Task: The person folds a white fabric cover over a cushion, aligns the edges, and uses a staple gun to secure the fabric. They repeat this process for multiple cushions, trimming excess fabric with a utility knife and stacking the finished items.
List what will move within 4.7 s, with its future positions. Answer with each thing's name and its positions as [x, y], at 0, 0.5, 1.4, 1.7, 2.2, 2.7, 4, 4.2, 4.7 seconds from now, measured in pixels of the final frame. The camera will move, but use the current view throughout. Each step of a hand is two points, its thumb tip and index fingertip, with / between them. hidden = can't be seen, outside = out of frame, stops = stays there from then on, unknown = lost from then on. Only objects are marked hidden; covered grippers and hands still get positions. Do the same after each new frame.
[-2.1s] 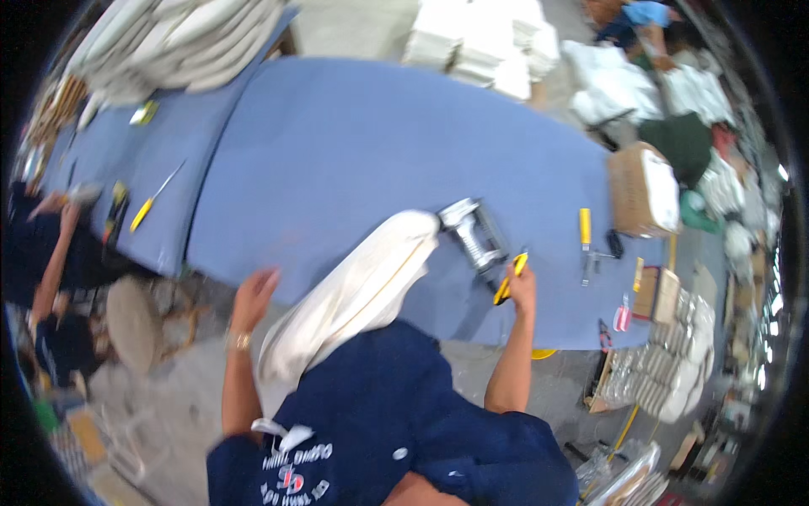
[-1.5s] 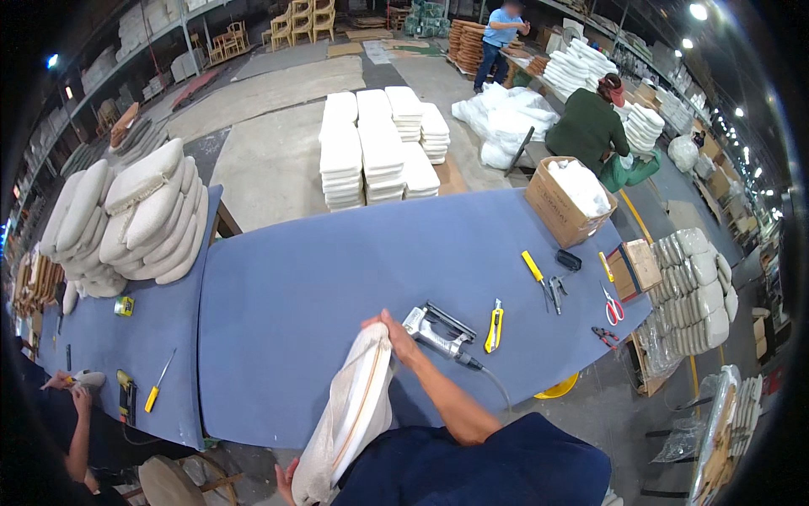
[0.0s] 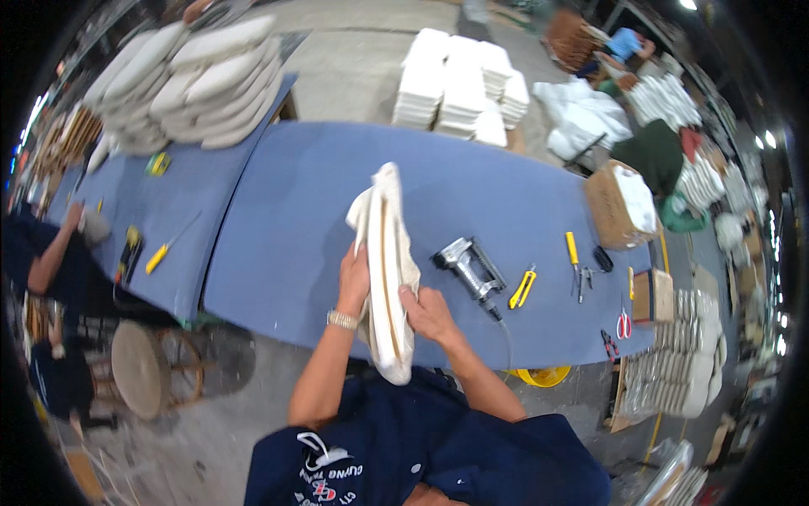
cushion with white fabric cover: [386, 272] [387, 293] [383, 291] [382, 291] [388, 291] [390, 297] stops
yellow utility knife: [522, 287] [522, 287] [522, 287] [522, 287] [524, 291] [518, 295] [421, 253] stops
left hand: [363, 245]/[370, 245] [363, 263]/[368, 264] [406, 216]/[408, 205] [405, 211]/[403, 209] [408, 218]/[407, 206] [414, 220]/[415, 214] stops
right hand: [396, 291]/[402, 301] [407, 225]/[423, 204] [420, 230]/[419, 237] [420, 229]/[419, 235] [520, 281]/[531, 283] [525, 287]/[533, 296] [415, 231]/[415, 236] [416, 232]/[415, 237] [416, 235]/[415, 244]

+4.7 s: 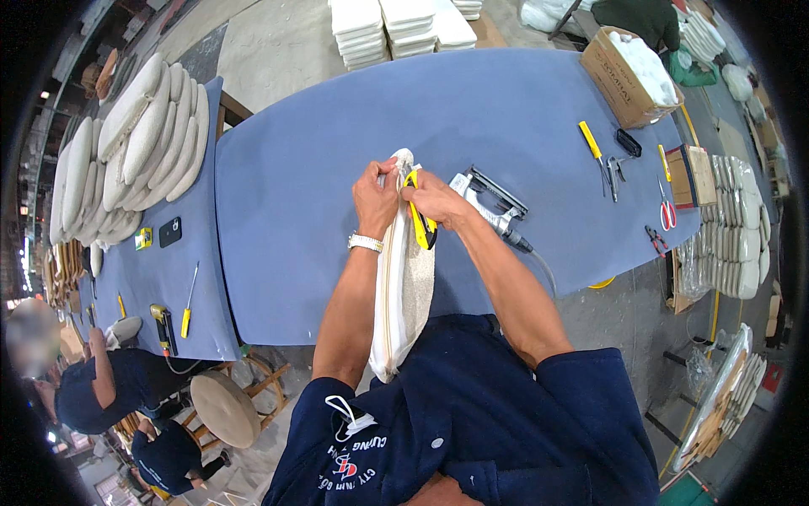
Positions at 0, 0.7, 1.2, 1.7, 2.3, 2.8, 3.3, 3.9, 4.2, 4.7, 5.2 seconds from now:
cushion with white fabric cover: [402, 272] [397, 273] [404, 263] [401, 277] [403, 271] [388, 287] [362, 264] [380, 264] [379, 280] [386, 281] [381, 274]
yellow utility knife: [420, 210] [413, 230] [538, 202] stops
silver pneumatic staple gun: [490, 205] [490, 205] [490, 205] [490, 205] [490, 205] [490, 205] [490, 205] [490, 205] [490, 205] [484, 202] [459, 241]
left hand: [393, 169]/[391, 171] [382, 166]/[382, 171] [418, 207]/[403, 159] [422, 217]/[419, 182] [426, 216]/[422, 177] [409, 243]/[421, 202] [388, 213]/[395, 192] [419, 204]/[431, 179] [430, 226]/[432, 191] [434, 234]/[426, 198] [425, 235]/[419, 198]
right hand: [402, 194]/[404, 203] [398, 208]/[399, 209] [529, 190]/[538, 181] [438, 207]/[433, 225] [428, 190]/[433, 190] [418, 222]/[424, 215] [401, 209]/[407, 213] [421, 214]/[424, 222] [437, 226]/[431, 226] [474, 221]/[483, 185] [454, 269]/[461, 233]

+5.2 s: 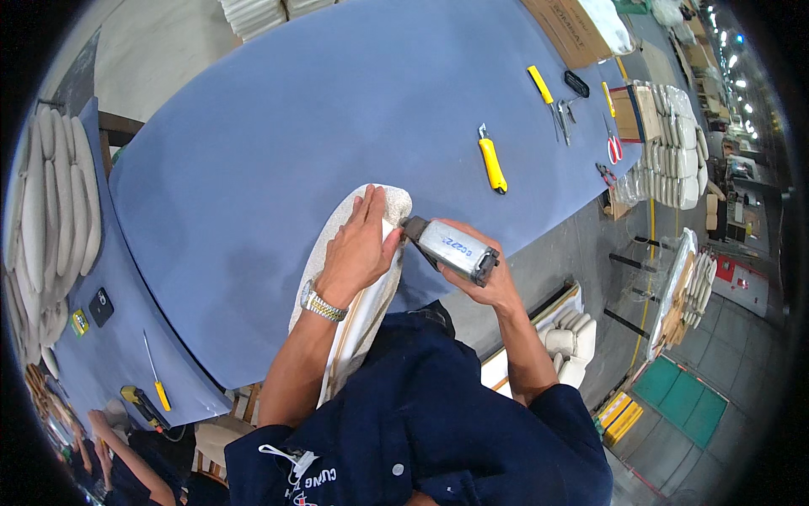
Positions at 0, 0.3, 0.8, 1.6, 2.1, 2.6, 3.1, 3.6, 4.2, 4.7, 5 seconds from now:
cushion with white fabric cover: [358, 291] [361, 289] [353, 278] [344, 279] [349, 279] [336, 280] [339, 282] [326, 285] [328, 294] stops
yellow utility knife: [492, 162] [492, 162] [492, 162] [492, 162] [492, 162] [492, 162] [487, 164] [267, 247] [374, 240] [379, 236] [381, 238]
silver pneumatic staple gun: [453, 249] [449, 239] [441, 245] [434, 253] [431, 244] [434, 226] [448, 236] stops
left hand: [395, 233]/[375, 188] [392, 238]/[378, 190] [386, 250]/[380, 200] [374, 247]/[373, 199] [376, 244]/[375, 199] [361, 221]/[347, 180] [369, 217]/[343, 173] [285, 215]/[280, 186] [368, 239]/[358, 227] [376, 238]/[354, 234] [376, 236]/[355, 234]
right hand: [441, 269]/[440, 226] [441, 264]/[433, 221] [433, 268]/[426, 219] [421, 275]/[419, 222] [425, 269]/[417, 216] [452, 208]/[469, 182] [474, 166]/[486, 160] [376, 226]/[379, 209] [388, 223]/[392, 221] stops

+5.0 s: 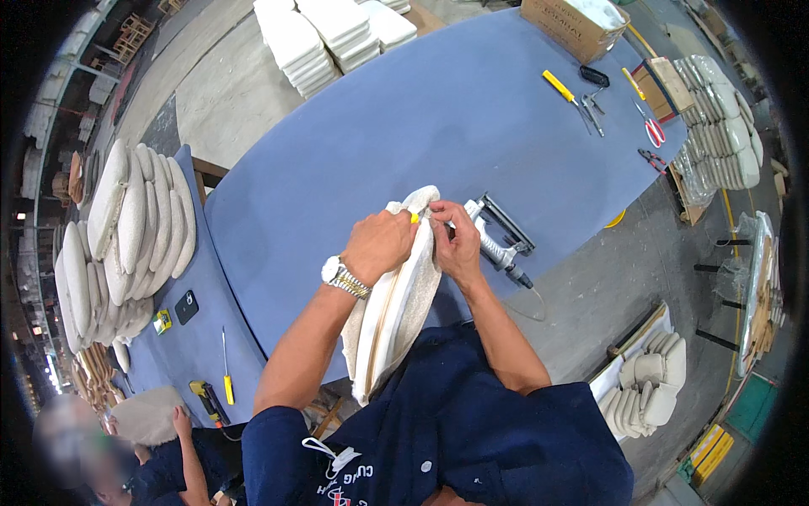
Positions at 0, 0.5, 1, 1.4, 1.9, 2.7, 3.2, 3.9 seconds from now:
cushion with white fabric cover: [394, 297] [401, 296] [415, 287] [420, 275] [420, 275] [420, 275] [405, 280] [286, 367]
yellow utility knife: [413, 220] [415, 241] [396, 277] [492, 287] [531, 250] [553, 188] [549, 180] [549, 180]
left hand: [415, 225]/[401, 228] [416, 246]/[412, 230] [412, 273]/[400, 246] [488, 291]/[486, 263] [516, 261]/[507, 235] [364, 288]/[346, 279] [363, 311]/[358, 310] [344, 356]/[294, 357]
right hand: [435, 219]/[436, 216] [442, 221]/[443, 218] [528, 243]/[529, 241] [537, 317]/[533, 317] [612, 264]/[611, 265] [525, 175]/[537, 176] [438, 227]/[439, 220] [299, 312]/[265, 294]

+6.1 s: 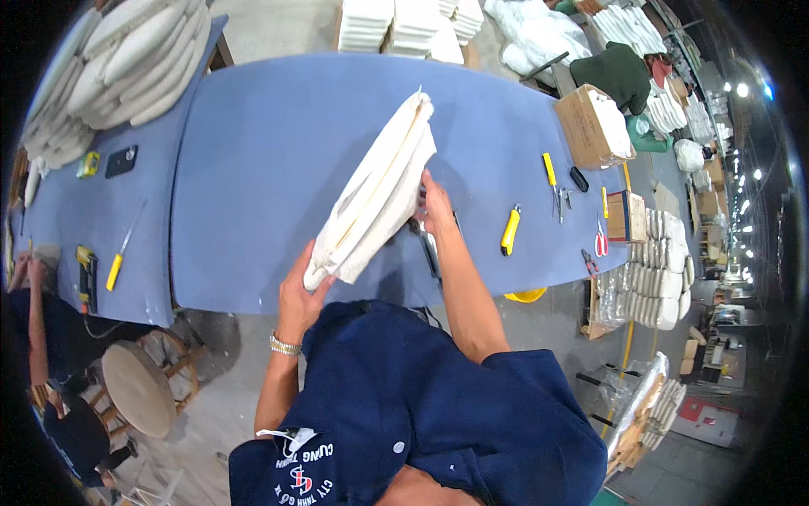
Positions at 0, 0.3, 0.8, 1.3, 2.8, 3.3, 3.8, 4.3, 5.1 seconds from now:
cushion with white fabric cover: [375, 192] [390, 188] [402, 192] [401, 164] [333, 224] [329, 214] [341, 208] [353, 196] [367, 201]
silver pneumatic staple gun: [430, 247] [430, 247] [430, 247] [430, 247] [430, 247] [430, 247] [430, 247] [430, 247] [467, 224]
left hand: [334, 276]/[315, 241] [347, 276]/[328, 234] [362, 266]/[345, 233] [303, 241]/[305, 198] [376, 284]/[344, 278] [364, 287]/[336, 273] [369, 286]/[339, 275] [377, 273]/[338, 269] [390, 267]/[345, 262]
right hand: [429, 168]/[427, 172] [442, 122]/[448, 119] [445, 121]/[444, 123] [383, 122]/[386, 119] [350, 267]/[364, 260] [346, 270]/[358, 267] [358, 264]/[374, 265] [374, 267]/[378, 271] [458, 230]/[459, 207]

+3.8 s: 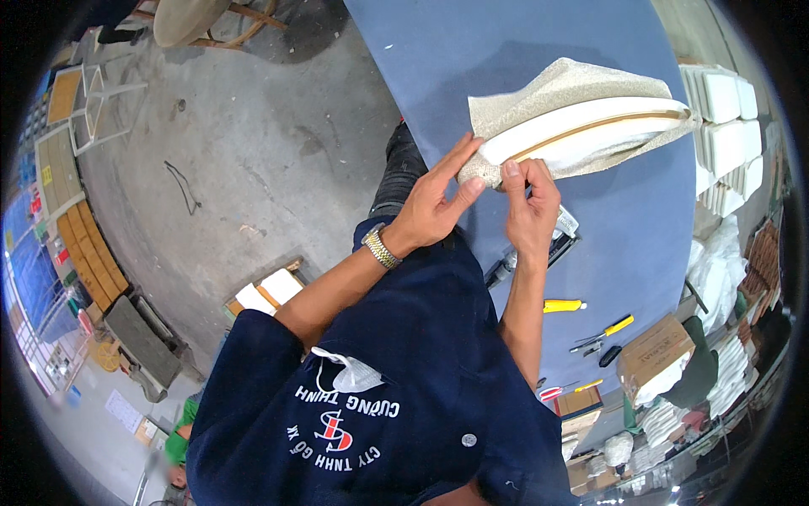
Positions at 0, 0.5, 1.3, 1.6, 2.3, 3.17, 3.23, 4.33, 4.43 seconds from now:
cushion with white fabric cover: [575, 124] [585, 135] [584, 152] [582, 155] [581, 166] [583, 161] [583, 160] [589, 142] [582, 139]
silver pneumatic staple gun: [544, 243] [544, 243] [560, 262] [568, 283] [530, 265] [514, 260] [514, 261] [538, 266] [535, 269]
left hand: [481, 185]/[476, 141] [498, 188]/[480, 137] [509, 201]/[494, 143] [509, 200]/[498, 144] [489, 221]/[501, 151] [478, 214]/[502, 147] [474, 213]/[497, 146] [494, 184]/[499, 127] [474, 164]/[492, 107]
right hand: [505, 163]/[506, 181] [506, 183]/[499, 187] [553, 256]/[574, 247] [547, 284]/[568, 257] [516, 274]/[532, 228] [500, 269]/[521, 227] [499, 271]/[521, 230] [523, 266]/[557, 257] [521, 269]/[557, 262]

